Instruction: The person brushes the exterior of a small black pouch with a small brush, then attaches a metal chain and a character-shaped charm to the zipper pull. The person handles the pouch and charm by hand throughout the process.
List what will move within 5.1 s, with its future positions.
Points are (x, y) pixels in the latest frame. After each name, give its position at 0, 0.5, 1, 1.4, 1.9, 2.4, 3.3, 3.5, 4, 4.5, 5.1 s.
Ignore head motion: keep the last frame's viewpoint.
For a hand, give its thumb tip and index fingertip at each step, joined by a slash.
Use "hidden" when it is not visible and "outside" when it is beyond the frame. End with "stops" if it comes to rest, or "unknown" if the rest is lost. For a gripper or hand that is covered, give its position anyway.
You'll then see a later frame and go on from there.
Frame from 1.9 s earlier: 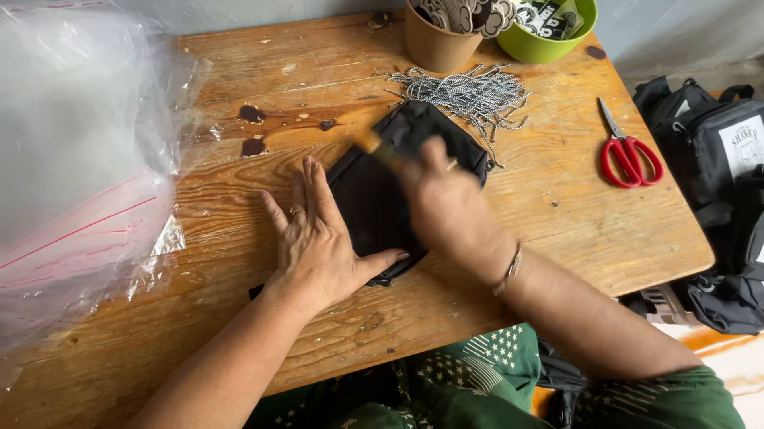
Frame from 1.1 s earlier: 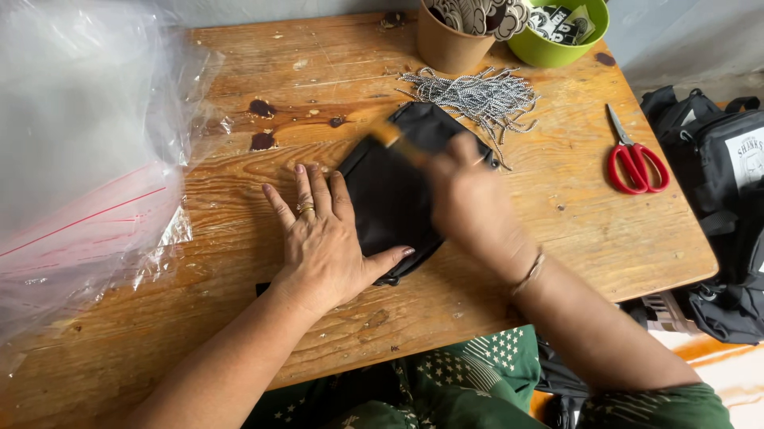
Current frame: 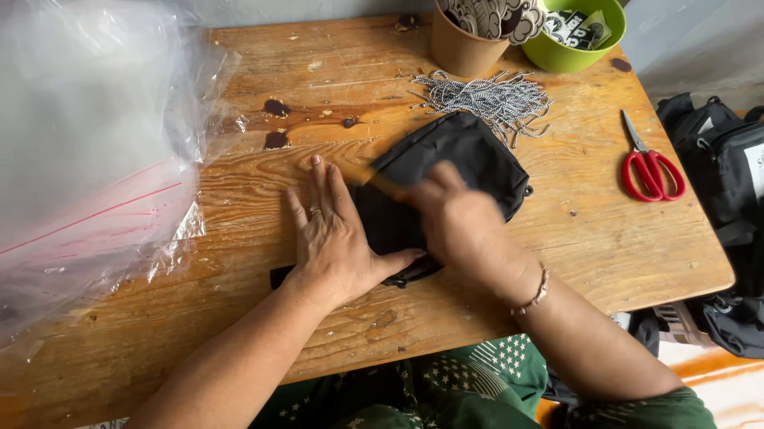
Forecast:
small black zip pouch: (424, 197) (418, 203) (409, 188) (405, 189) (405, 189) (405, 192) (463, 165) (414, 181) (403, 189) (399, 196) (390, 203)
orange toothbrush: (390, 188) (465, 146) (556, 121) (509, 193) (419, 266) (496, 215) (660, 189) (558, 200) (436, 208) (461, 163) (411, 167)
left hand: (418, 258)/(329, 168) (415, 256)/(329, 175) (376, 217)/(320, 146) (372, 220)/(366, 175) (367, 230)/(359, 183) (390, 217)/(357, 188) (354, 197)/(361, 199) (335, 179)/(341, 200) (349, 203)/(336, 181) (336, 189)/(328, 185) (328, 194)/(326, 176)
right hand: (428, 210)/(401, 193) (490, 173)/(482, 165) (566, 154)/(569, 127) (537, 213)/(521, 196) (460, 306)/(444, 291) (526, 245)/(514, 234) (674, 231)/(683, 222) (586, 234)/(587, 217) (467, 224)/(443, 214) (488, 184)/(478, 175) (448, 189)/(425, 176)

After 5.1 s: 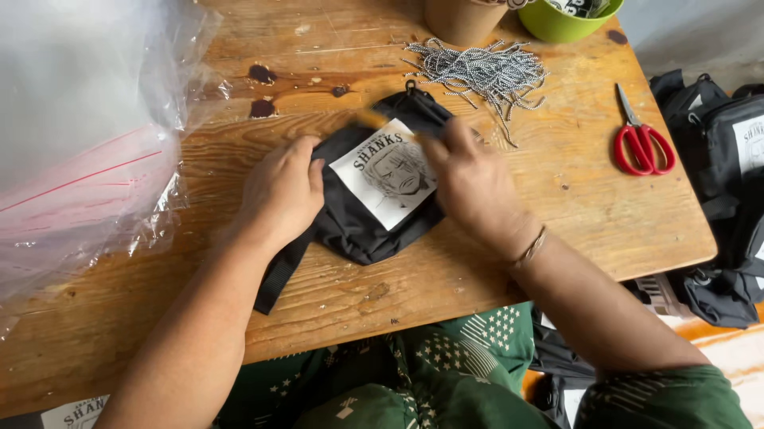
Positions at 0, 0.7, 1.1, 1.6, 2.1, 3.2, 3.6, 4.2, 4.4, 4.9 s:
small black zip pouch: (384, 174) (330, 187) (328, 186) (333, 186) (334, 187) (375, 199) (370, 197) (380, 173) (380, 167) (380, 159)
orange toothbrush: (406, 135) (425, 119) (472, 208) (497, 219) (494, 214) (417, 176) (422, 178) (395, 272) (379, 209) (456, 191)
left hand: (320, 163)/(318, 145) (435, 215)/(367, 130) (433, 230)/(371, 136) (431, 238)/(378, 137) (430, 237)/(378, 137) (387, 218)/(334, 130) (327, 185)/(292, 159) (317, 146)/(290, 151) (315, 144)/(291, 149) (314, 146)/(293, 145)
right hand: (444, 158)/(421, 144) (464, 126)/(445, 117) (518, 217)/(491, 210) (553, 215)/(540, 229) (541, 224)/(529, 218) (469, 198)/(426, 179) (469, 205)/(446, 179) (438, 268)/(409, 268) (425, 230)/(395, 209) (498, 222)/(477, 200)

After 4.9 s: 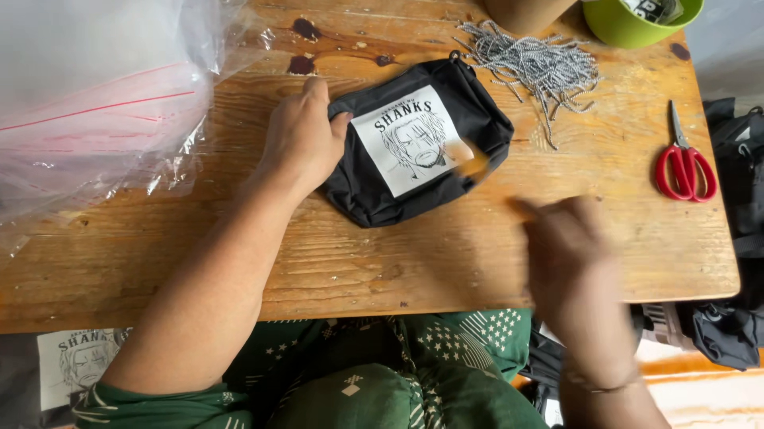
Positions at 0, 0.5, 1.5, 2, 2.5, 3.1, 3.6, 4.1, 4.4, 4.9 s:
small black zip pouch: (413, 141) (415, 149) (401, 73) (397, 150) (415, 153) (418, 157) (415, 157) (413, 164) (415, 165) (414, 171)
orange toothbrush: (492, 185) (475, 193) (650, 150) (436, 206) (457, 170) (415, 141) (444, 109) (472, 94) (475, 69) (493, 91)
left hand: (347, 116)/(327, 111) (348, 121)/(334, 106) (418, 135)/(419, 144) (404, 212)/(349, 152) (413, 226)/(378, 162) (409, 228)/(379, 167) (410, 229)/(382, 167) (410, 232)/(384, 168) (408, 229)/(386, 165) (407, 128)/(392, 102)
right hand: (530, 223)/(513, 197) (516, 230)/(500, 216) (673, 199)/(673, 169) (479, 237)/(457, 205) (494, 197)/(458, 166) (455, 180)/(421, 141) (480, 147)/(438, 98) (506, 127)/(480, 103) (500, 105)/(489, 77) (488, 128)/(502, 115)

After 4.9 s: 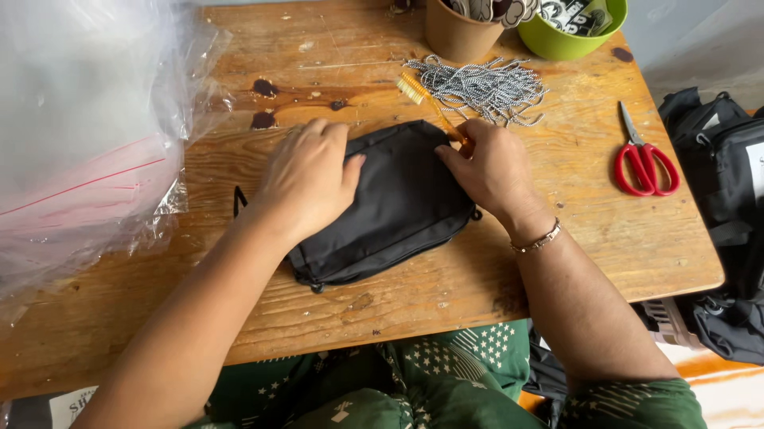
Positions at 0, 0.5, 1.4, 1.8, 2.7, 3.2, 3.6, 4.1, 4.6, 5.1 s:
small black zip pouch: (376, 200) (356, 212) (359, 203) (348, 204) (333, 192) (343, 201) (344, 205) (387, 197) (388, 183) (392, 185)
orange toothbrush: (442, 117) (417, 130) (450, 108) (423, 125) (403, 158) (413, 133) (400, 133) (458, 116) (412, 136) (392, 147)
left hand: (358, 163)/(343, 141) (382, 142)/(370, 143) (389, 134)/(362, 126) (379, 110)/(377, 128) (336, 97)/(346, 105) (349, 102)/(354, 109) (385, 118)/(367, 125) (401, 208)/(349, 166) (391, 216)/(400, 192) (399, 215)/(398, 195)
right hand: (442, 151)/(455, 137) (424, 158)/(430, 144) (425, 153)/(431, 163) (426, 149)/(434, 134) (428, 179)/(413, 154) (388, 182)/(411, 143) (407, 163)/(416, 157) (446, 147)/(475, 130) (432, 155)/(425, 131) (420, 155)/(407, 146)

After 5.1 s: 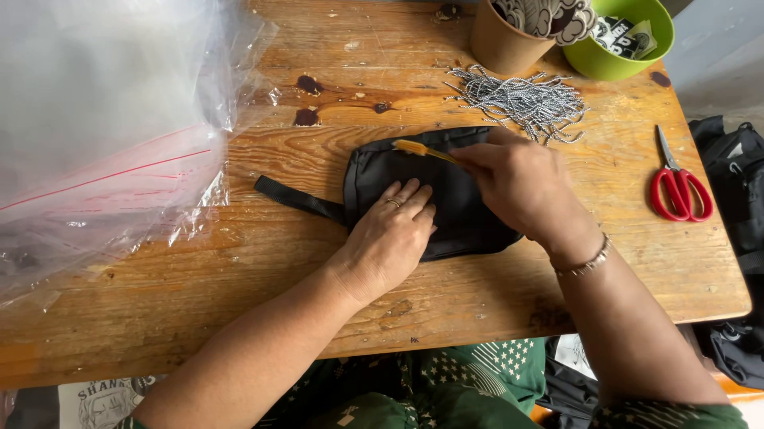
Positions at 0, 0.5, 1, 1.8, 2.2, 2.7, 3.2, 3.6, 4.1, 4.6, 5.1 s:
small black zip pouch: (432, 193) (437, 192) (430, 193) (401, 205) (402, 216) (405, 211) (437, 182) (440, 191) (453, 180) (459, 194) (483, 195)
orange toothbrush: (442, 156) (406, 172) (415, 152) (530, 127) (501, 133) (497, 172) (597, 122) (473, 177) (605, 151) (584, 163) (622, 174)
left hand: (437, 224)/(436, 204) (435, 223)/(435, 204) (431, 225)/(433, 203) (402, 237)/(403, 229) (406, 210)/(368, 164) (457, 270)/(413, 196) (415, 176)/(378, 209) (448, 185)/(433, 202) (400, 173)/(367, 123) (521, 331)/(477, 260) (533, 326)/(499, 282)
right hand: (469, 167)/(456, 156) (426, 184)/(406, 175) (440, 158)/(429, 150) (552, 153)/(541, 135) (522, 156)/(510, 143) (479, 203)/(514, 165) (575, 147)/(540, 123) (447, 223)/(452, 206) (531, 181)/(534, 195) (508, 188)/(507, 201) (536, 194)/(536, 201)

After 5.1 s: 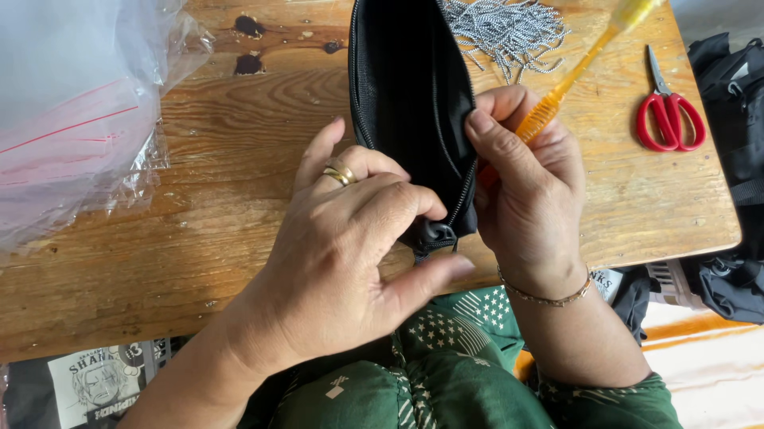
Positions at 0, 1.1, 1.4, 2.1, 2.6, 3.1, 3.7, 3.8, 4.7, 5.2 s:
small black zip pouch: (412, 119) (423, 184) (437, 139) (395, 174) (382, 167) (353, 163) (346, 160) (347, 159) (348, 154) (349, 149)
orange toothbrush: (571, 77) (600, 150) (668, 153) (408, 118) (492, 75) (470, 153) (449, 172) (439, 144) (438, 218) (383, 103)
left hand: (472, 264)/(432, 218) (344, 91)/(342, 53) (350, 53)/(328, 59) (294, 85)/(311, 67) (329, 120)/(325, 78) (314, 73)/(285, 41) (366, 120)/(369, 89) (366, 121)/(369, 88) (364, 116)/(373, 88) (298, 57)/(361, 54)
right hand: (476, 115)/(478, 123) (491, 183)/(489, 188) (549, 143)/(548, 157) (439, 168)/(423, 137) (523, 102)/(506, 79) (519, 164)/(484, 148) (486, 175)/(456, 170) (473, 154)/(451, 144) (479, 203)/(454, 210) (421, 106)/(394, 97)

